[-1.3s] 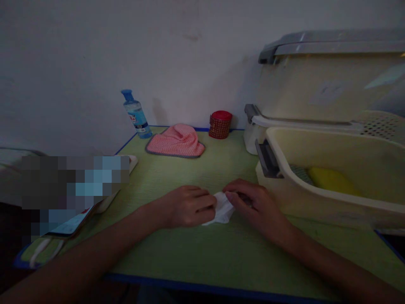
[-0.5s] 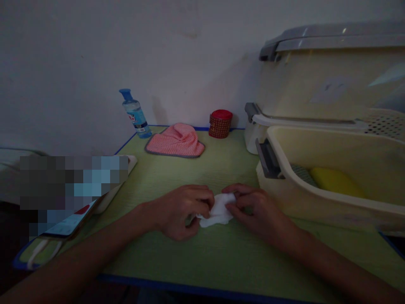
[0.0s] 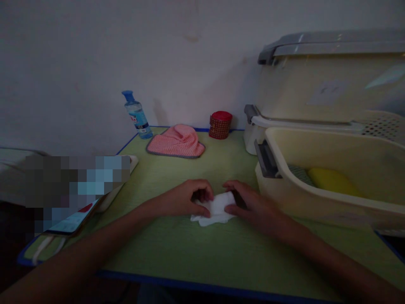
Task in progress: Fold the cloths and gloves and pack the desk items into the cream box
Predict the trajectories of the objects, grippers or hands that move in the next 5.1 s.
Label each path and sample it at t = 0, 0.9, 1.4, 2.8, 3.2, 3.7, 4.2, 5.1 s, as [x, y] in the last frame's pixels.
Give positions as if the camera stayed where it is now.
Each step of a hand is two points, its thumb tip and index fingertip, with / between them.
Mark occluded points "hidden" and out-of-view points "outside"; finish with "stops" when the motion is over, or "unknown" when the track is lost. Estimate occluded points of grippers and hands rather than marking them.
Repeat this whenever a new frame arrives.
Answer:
white cloth: [216, 209] [218, 194] [217, 205] [219, 240] [222, 236] [215, 218] [218, 214] [224, 195]
left hand: [213, 216]/[211, 204] [213, 213]/[220, 207] [215, 227]/[230, 217] [227, 279]/[255, 266] [231, 276]/[260, 264] [218, 256]/[242, 237] [218, 254]/[249, 236] [226, 225]/[233, 221]
right hand: [227, 207]/[221, 190] [233, 188]/[235, 181] [229, 194]/[226, 188] [215, 201]/[223, 231] [223, 194]/[223, 226] [217, 206]/[224, 224] [227, 191]/[234, 225] [220, 190]/[226, 208]

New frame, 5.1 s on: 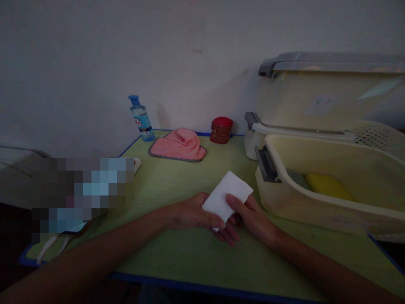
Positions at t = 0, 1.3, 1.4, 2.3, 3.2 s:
white cloth: [227, 198] [223, 226] [222, 227] [216, 213] [223, 194]
left hand: [228, 227]/[235, 223] [218, 188]/[216, 201] [218, 187]/[212, 201] [221, 190]/[220, 200] [227, 209]/[224, 183]
right hand: [223, 193]/[228, 210] [226, 197]/[230, 221] [223, 199]/[229, 223] [226, 191]/[227, 216] [235, 179]/[227, 203]

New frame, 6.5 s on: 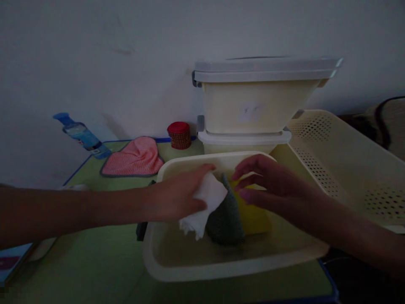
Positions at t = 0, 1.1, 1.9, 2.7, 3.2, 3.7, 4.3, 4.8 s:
white cloth: [205, 203] [276, 186] [272, 186] [217, 197] [185, 193] [189, 214] [190, 218] [190, 219]
green scouring sponge: [226, 220] [221, 220] [223, 215] [214, 230] stops
left hand: [202, 204]/[211, 167] [224, 202]/[230, 210] [213, 214]/[209, 222] unknown
right hand: [238, 190]/[240, 179] [271, 153]/[256, 159] [265, 162]/[251, 159] [220, 182]/[217, 174] [192, 193]/[185, 186] [192, 221]/[200, 222] [195, 225]/[196, 218] [191, 230]/[193, 219]

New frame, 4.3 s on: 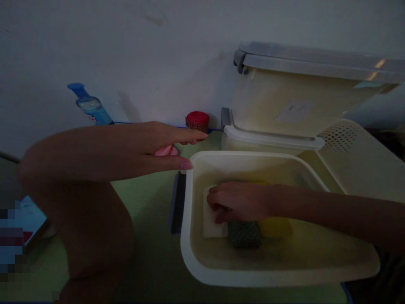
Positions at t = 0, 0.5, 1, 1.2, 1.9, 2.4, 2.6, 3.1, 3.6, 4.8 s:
right hand: [217, 223]/[218, 215] [211, 226]/[211, 215] [218, 233]/[212, 202] [217, 231]/[212, 202] [220, 233]/[212, 204] [216, 224]/[216, 208] [216, 211]/[220, 212] [214, 211]/[206, 214] [218, 211]/[211, 216] [215, 226]/[222, 218]

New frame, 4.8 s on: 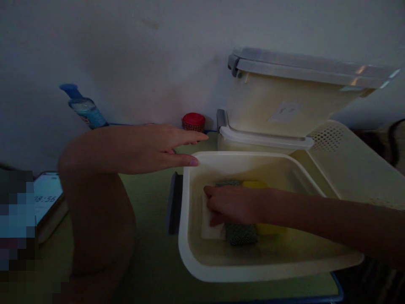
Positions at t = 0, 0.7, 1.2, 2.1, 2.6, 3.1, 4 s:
open cream box: [259, 217] [259, 217] [259, 217] [259, 217] [259, 217] [259, 217] [282, 199]
left hand: [201, 160]/[211, 139] [200, 160]/[210, 139] [200, 159]/[208, 140] [190, 155]/[203, 138] [161, 131]/[166, 120] [194, 247]/[195, 157] [228, 212]/[213, 151]
right hand: [212, 226]/[219, 217] [210, 239]/[220, 219] [218, 233]/[213, 216] [225, 231]/[222, 214] [248, 220]/[240, 214] [355, 235]/[341, 191] [361, 214]/[342, 186]

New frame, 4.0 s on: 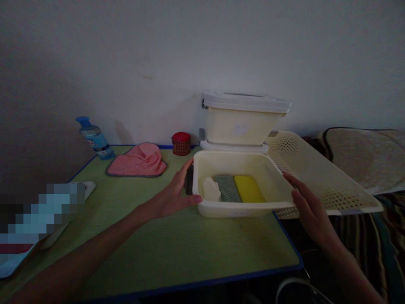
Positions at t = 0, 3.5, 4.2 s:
clear bottle with blue cap: [96, 139] [168, 184] [159, 187]
left hand: [202, 196]/[193, 158] [159, 169]/[173, 177] [173, 199]/[173, 195]
right hand: [291, 190]/[283, 174] [159, 208]/[168, 189] [156, 221]/[161, 201]

